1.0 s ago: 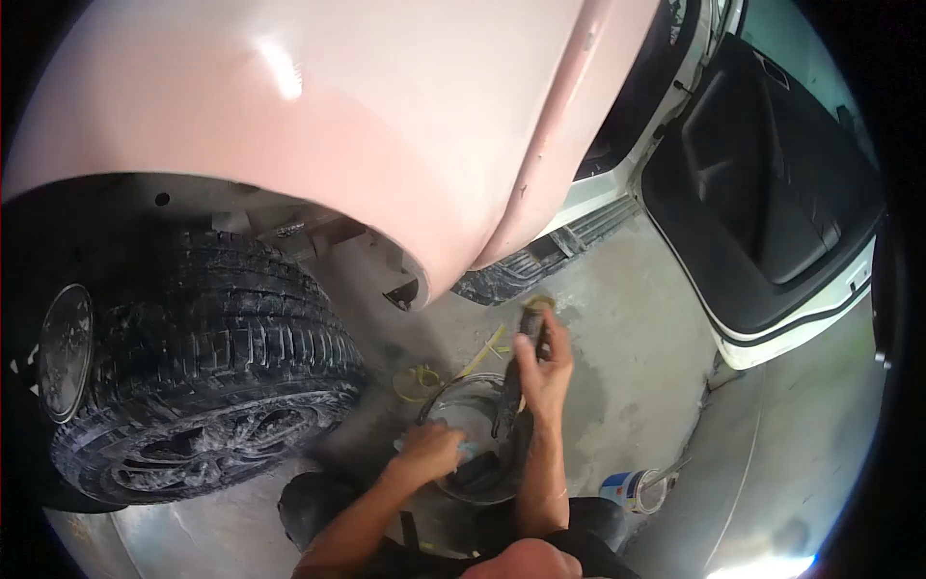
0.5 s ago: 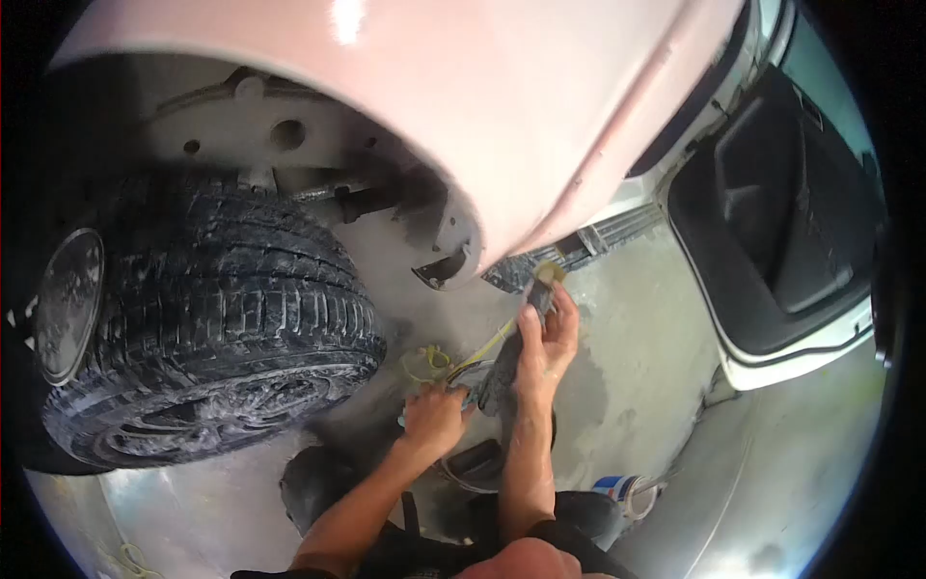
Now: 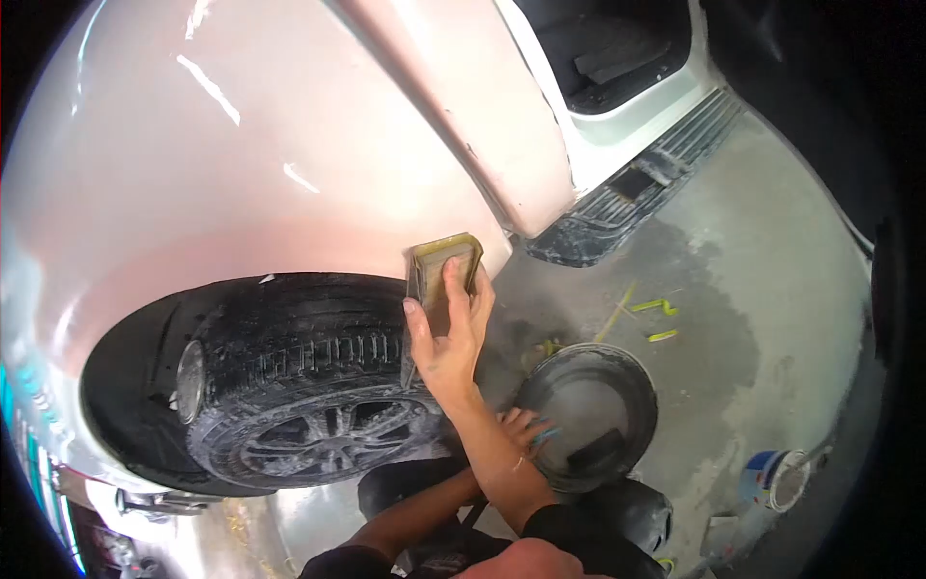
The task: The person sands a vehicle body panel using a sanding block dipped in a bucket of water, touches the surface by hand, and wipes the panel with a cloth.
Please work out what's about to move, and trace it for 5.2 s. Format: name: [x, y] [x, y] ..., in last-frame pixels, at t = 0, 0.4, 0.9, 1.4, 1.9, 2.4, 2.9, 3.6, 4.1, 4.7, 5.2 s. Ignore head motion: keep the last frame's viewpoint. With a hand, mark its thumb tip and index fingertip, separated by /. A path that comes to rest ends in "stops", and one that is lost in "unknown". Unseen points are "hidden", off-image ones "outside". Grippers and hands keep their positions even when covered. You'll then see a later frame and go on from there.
sanding block with sandpaper: [441, 282] [450, 270] [480, 230] [469, 244] [454, 266] [475, 238] [454, 248] [439, 239] [447, 202] [396, 214] [479, 270]
right hand: [416, 299]/[455, 257] [415, 278]/[464, 234] [434, 243]/[491, 205] [435, 245]/[485, 210] [427, 261]/[476, 223] [435, 264]/[478, 218] [443, 279]/[458, 219] [429, 267]/[439, 202] [442, 243]/[453, 175] [399, 265]/[377, 199] [467, 298]/[475, 250]

